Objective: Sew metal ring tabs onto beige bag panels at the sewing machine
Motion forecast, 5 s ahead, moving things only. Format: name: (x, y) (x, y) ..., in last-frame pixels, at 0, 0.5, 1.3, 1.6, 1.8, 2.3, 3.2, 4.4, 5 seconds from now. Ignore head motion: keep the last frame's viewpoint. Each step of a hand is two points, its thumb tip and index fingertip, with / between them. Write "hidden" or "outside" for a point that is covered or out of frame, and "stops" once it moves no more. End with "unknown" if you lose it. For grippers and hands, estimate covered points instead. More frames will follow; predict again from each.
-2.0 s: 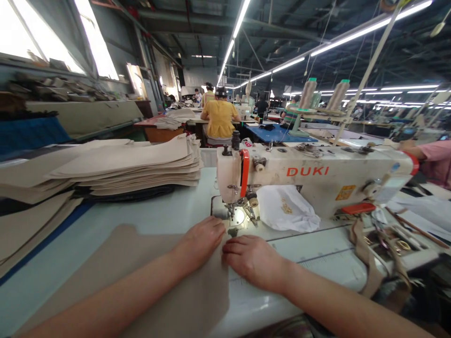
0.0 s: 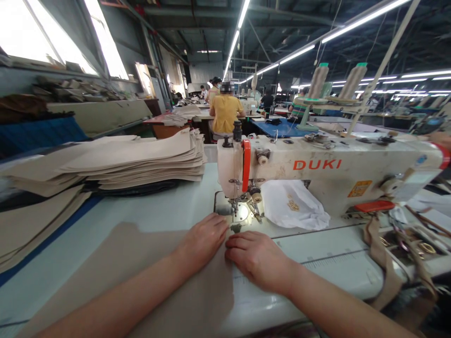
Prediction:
beige bag panel: (147, 286) (139, 290) (159, 271) (166, 261) (167, 258) (164, 262) (162, 261) (165, 255) (134, 305)
beige tab with metal ring: (229, 231) (228, 230) (234, 217) (235, 213) (235, 212) (235, 212) (235, 215) (235, 214) (222, 231)
left hand: (228, 228)/(227, 236) (226, 233)/(231, 238) (232, 225)/(240, 224) (233, 219)/(240, 219) (233, 218)/(240, 219) (234, 218)/(239, 220) (232, 222)/(238, 221) (231, 219)/(238, 218) (214, 246)/(225, 237)
right hand: (231, 260)/(229, 262) (229, 252)/(231, 253) (237, 235)/(238, 236) (237, 229)/(237, 229) (238, 228)/(237, 228) (238, 226)/(237, 227) (237, 234)/(236, 232) (237, 232)/(235, 230) (232, 238)/(226, 237)

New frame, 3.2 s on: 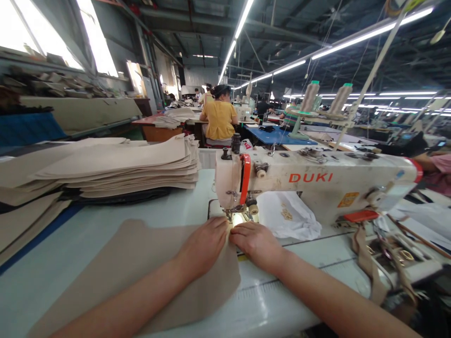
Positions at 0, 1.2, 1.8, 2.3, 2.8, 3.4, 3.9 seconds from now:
beige bag panel: (151, 279) (154, 273) (121, 330) (116, 331) outside (116, 158) (130, 155)
beige tab with metal ring: (230, 226) (230, 225) (217, 244) (210, 248) hidden hidden hidden
beige bag panel: (21, 223) (21, 223) (21, 223) (21, 223) (21, 223) (21, 223) outside
left hand: (226, 234)/(233, 233) (226, 230)/(233, 230) (209, 261)/(219, 251) outside/(153, 313) outside (129, 162)/(127, 153) outside
right hand: (232, 246)/(231, 245) (231, 244)/(229, 242) (228, 252)/(221, 251) (227, 253)/(221, 250) (230, 251)/(219, 250) (233, 249)/(220, 249) (230, 262)/(220, 257)

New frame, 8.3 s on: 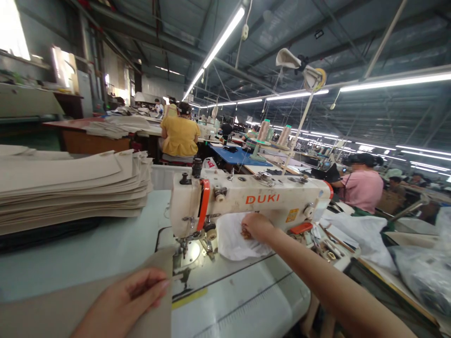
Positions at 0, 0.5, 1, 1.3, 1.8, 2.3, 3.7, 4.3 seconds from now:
small beige fabric tab: hidden hidden hidden hidden (175, 280) (170, 288) (173, 287) (166, 291)
small gold metal ring: hidden hidden hidden (243, 228) (227, 260) (178, 279) (170, 285) (169, 290)
right hand: (243, 229)/(246, 229) (249, 226)/(245, 227) (242, 227)/(245, 223) (241, 225)/(244, 222) (230, 262)/(222, 265) (182, 282)/(178, 282) (174, 288)/(174, 276) (167, 292)/(174, 289)

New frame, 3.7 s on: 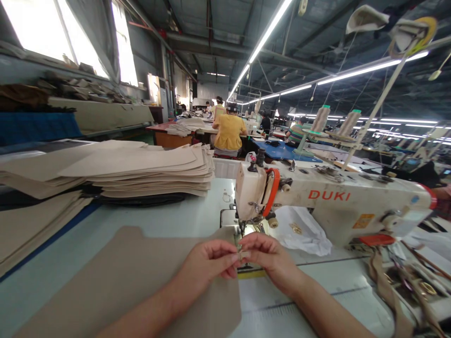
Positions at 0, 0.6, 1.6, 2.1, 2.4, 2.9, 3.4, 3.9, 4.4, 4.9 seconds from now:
beige bag panel: (147, 288) (147, 288) (147, 288) (147, 288) (147, 288) (147, 288) (147, 288) (147, 288) (146, 292) (145, 305)
small beige fabric tab: (242, 255) (236, 257) (228, 256) (234, 252) (235, 255) (234, 254) (234, 257) (235, 260) (245, 251) (231, 249)
small gold metal ring: (240, 253) (238, 257) (230, 253) (231, 251) (233, 254) (231, 254) (231, 257) (232, 260) (240, 251) (226, 250)
left hand: (240, 256)/(238, 257) (234, 250)/(233, 261) (229, 254)/(226, 256) unknown
right hand: (244, 256)/(241, 247) (238, 258)/(241, 257) (230, 265)/(236, 263) (239, 254)/(239, 258) (241, 258)/(241, 263) (236, 257)/(235, 258) (235, 258)/(235, 264) (236, 259)/(238, 265) (244, 251)/(249, 255) (232, 251)/(236, 253)

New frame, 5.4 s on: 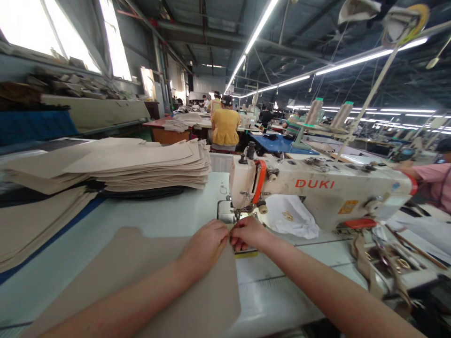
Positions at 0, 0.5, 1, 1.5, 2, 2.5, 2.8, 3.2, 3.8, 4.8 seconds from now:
beige bag panel: (149, 286) (149, 290) (152, 286) (151, 287) (151, 286) (153, 283) (156, 275) (157, 270) (155, 272) (151, 278)
small beige fabric tab: (230, 232) (231, 230) (232, 235) (233, 239) (231, 241) (231, 240) (231, 238) (231, 236) (231, 237) (231, 232)
right hand: (233, 238)/(232, 241) (235, 236)/(233, 242) (236, 240)/(233, 243) (238, 252)/(239, 253) (234, 262)/(232, 261) (234, 261)/(231, 261) (233, 261)/(230, 262) (232, 261)/(230, 261) (232, 261)/(229, 260) (231, 251)/(231, 249)

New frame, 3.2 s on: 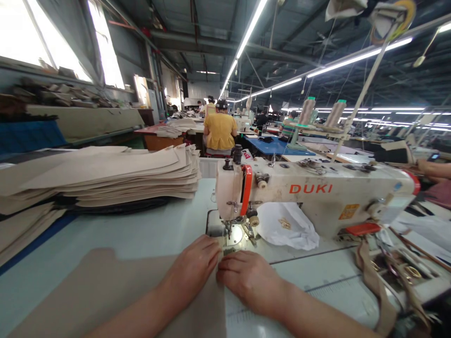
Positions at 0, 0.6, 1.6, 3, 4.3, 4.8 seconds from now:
beige bag panel: (130, 302) (129, 305) (120, 317) (144, 298) (145, 292) (149, 285)
small beige fabric tab: (221, 253) (221, 255) (221, 248) (229, 240) stops
left hand: (221, 250)/(220, 261) (220, 251)/(219, 262) (217, 257)/(225, 261) (225, 247)/(234, 246) (225, 242)/(232, 241) (224, 241)/(233, 240)
right hand: (221, 285)/(219, 284) (221, 285)/(219, 283) (220, 270)/(221, 268) (231, 259)/(229, 255) stops

